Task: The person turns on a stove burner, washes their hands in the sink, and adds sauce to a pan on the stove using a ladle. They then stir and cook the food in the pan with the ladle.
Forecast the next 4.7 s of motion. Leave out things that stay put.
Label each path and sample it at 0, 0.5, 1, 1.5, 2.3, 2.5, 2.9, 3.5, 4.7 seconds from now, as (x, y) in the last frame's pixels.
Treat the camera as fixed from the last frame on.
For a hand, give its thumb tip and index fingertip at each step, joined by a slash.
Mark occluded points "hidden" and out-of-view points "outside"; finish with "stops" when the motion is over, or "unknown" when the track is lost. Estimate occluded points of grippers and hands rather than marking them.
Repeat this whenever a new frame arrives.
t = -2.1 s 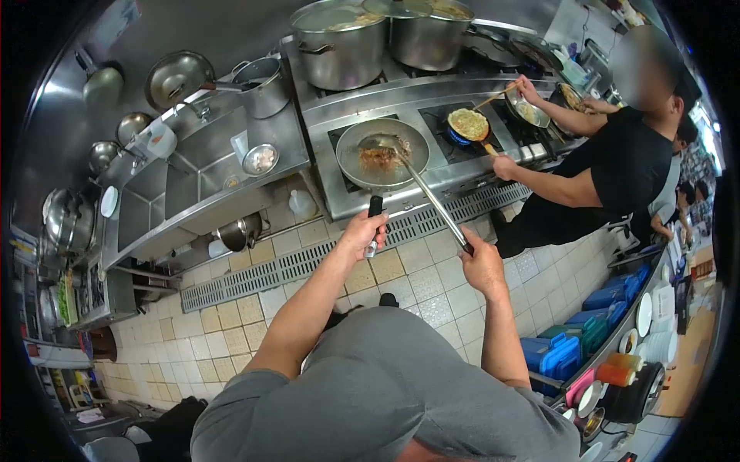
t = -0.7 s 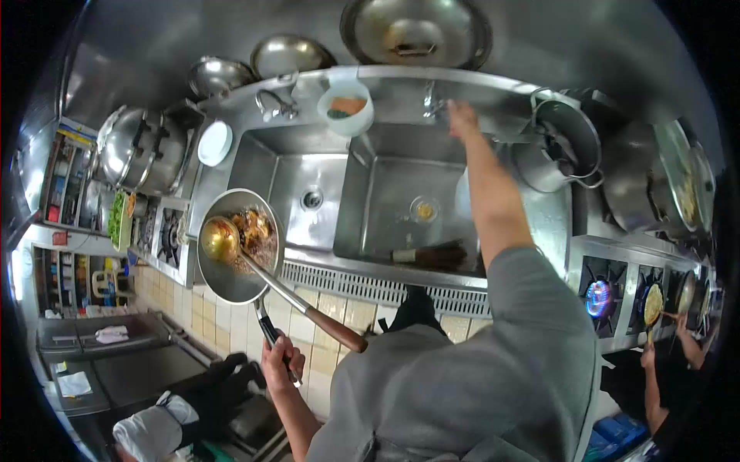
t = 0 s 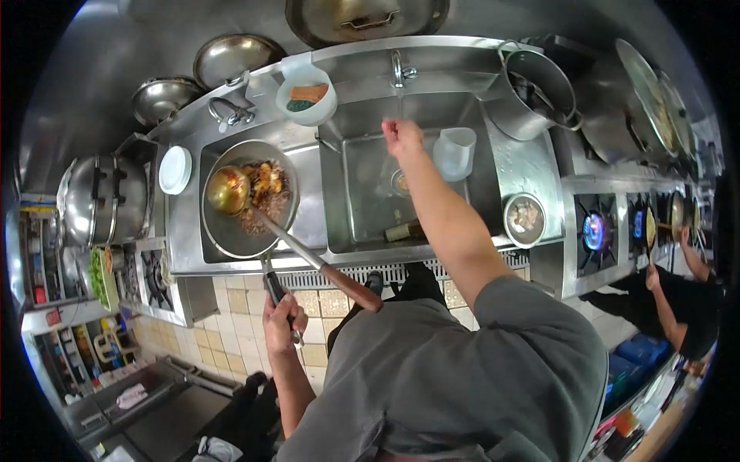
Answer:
frying pan with black handle: (250, 201) (358, 167) (403, 179) (384, 162) (400, 158) (392, 159) (384, 161) (386, 161) (398, 169)
metal ladle with wooden handle: (294, 243) (380, 218) (404, 231) (411, 206) (409, 238) (417, 255) (430, 237) (425, 205) (465, 248)
left hand: (288, 295)/(287, 292) (339, 272)/(334, 274) (375, 274)/(372, 273) (363, 263)/(357, 261) (375, 257)/(369, 256) (368, 256)/(361, 256) (359, 260)/(352, 259) (359, 265)/(353, 264) (385, 290)/(377, 287)
right hand: (396, 115)/(392, 114) (383, 235)/(385, 232) (399, 271)/(396, 276) (408, 264)/(406, 253) (403, 299)/(406, 301) (404, 312)/(411, 309) (410, 305)/(414, 295) (420, 288)/(425, 277) (466, 338)/(467, 321)

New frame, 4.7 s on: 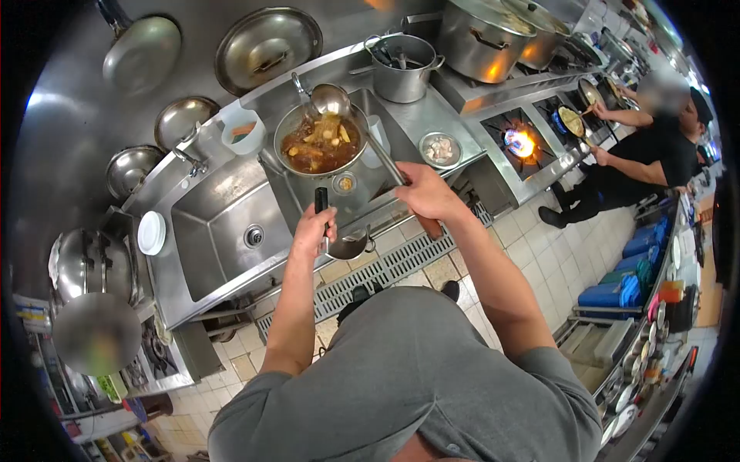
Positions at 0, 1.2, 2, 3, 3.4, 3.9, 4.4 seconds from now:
frying pan with black handle: (320, 141) (528, 138) stops
metal ladle with wooden handle: (380, 155) (576, 176) (556, 162) (541, 165) stops
left hand: (335, 207)/(329, 210) (546, 187)/(542, 187) (491, 208)/(485, 215) (327, 87)/(320, 83) (376, 85)/(371, 80) (361, 163)/(355, 152) outside
right hand: (401, 188)/(396, 179) (589, 192)/(584, 190) (570, 179)/(563, 175) (488, 339)/(483, 343) (402, 382)/(396, 384) (468, 323)/(468, 328) (445, 274)/(446, 274)

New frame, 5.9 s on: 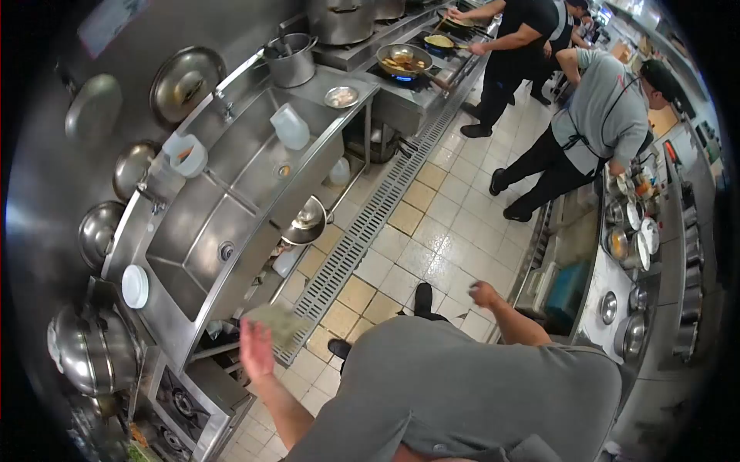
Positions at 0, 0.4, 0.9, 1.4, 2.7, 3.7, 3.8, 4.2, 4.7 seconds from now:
pale green cleaning cloth: (274, 325) (466, 192) (482, 132) (472, 68) (455, 48) (397, 39) (393, 41) (356, 72) (393, 86)
left hand: (246, 335)/(246, 318) (464, 187)/(468, 176) (465, 123)/(464, 117) (377, 200)/(375, 204) (426, 89)/(425, 97) (427, 75)/(424, 82) (432, 79)/(426, 83) (435, 83)/(427, 84) (438, 116)/(422, 125)
right hand: (470, 291)/(470, 286) (467, 165)/(451, 172) (483, 132)/(477, 130) (471, 68)/(469, 66) (456, 53)/(452, 47) (393, 39)/(394, 42) (385, 41)/(387, 45) (355, 74)/(356, 78) (395, 89)/(392, 91)

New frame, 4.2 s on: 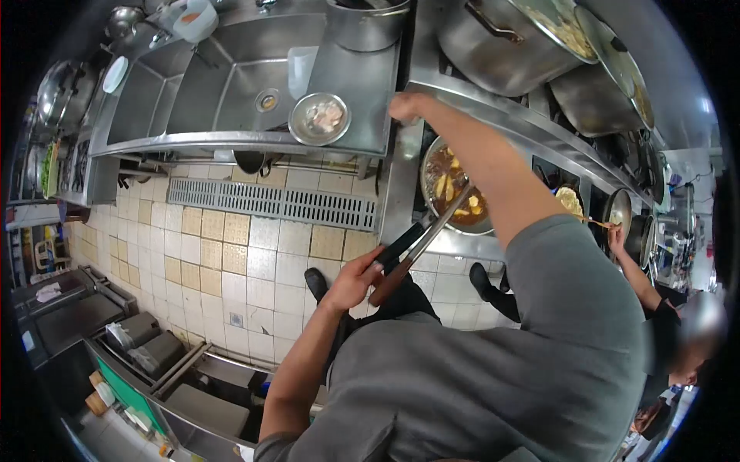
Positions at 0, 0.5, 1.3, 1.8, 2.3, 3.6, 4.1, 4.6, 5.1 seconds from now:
frying pan with black handle: (457, 188) (457, 188) (457, 188) (457, 188) (457, 188) (457, 188) (474, 183) stops
metal ladle with wooden handle: (435, 229) (435, 229) (435, 229) (435, 229) (435, 229) (456, 246) (495, 267) (501, 294) (478, 279)
pale green cleaning cloth: (395, 107) (386, 177) (454, 113) (496, 102) (546, 166) (514, 236) stops
left hand: (381, 265)/(385, 247) (308, 288)/(307, 262) (242, 321)/(238, 312) (310, 345)/(304, 336) (298, 328)/(296, 324) (253, 250)/(249, 250) (398, 258)/(399, 252) (263, 271)/(252, 272) (266, 236)/(263, 240)
right hand: (397, 109)/(400, 113) (382, 188)/(385, 183) (495, 113)/(476, 96) (517, 114)/(517, 110) (566, 171)/(565, 169) (451, 292)/(412, 295) (476, 309)/(479, 302) (496, 321)/(487, 313) (452, 313)/(458, 302)

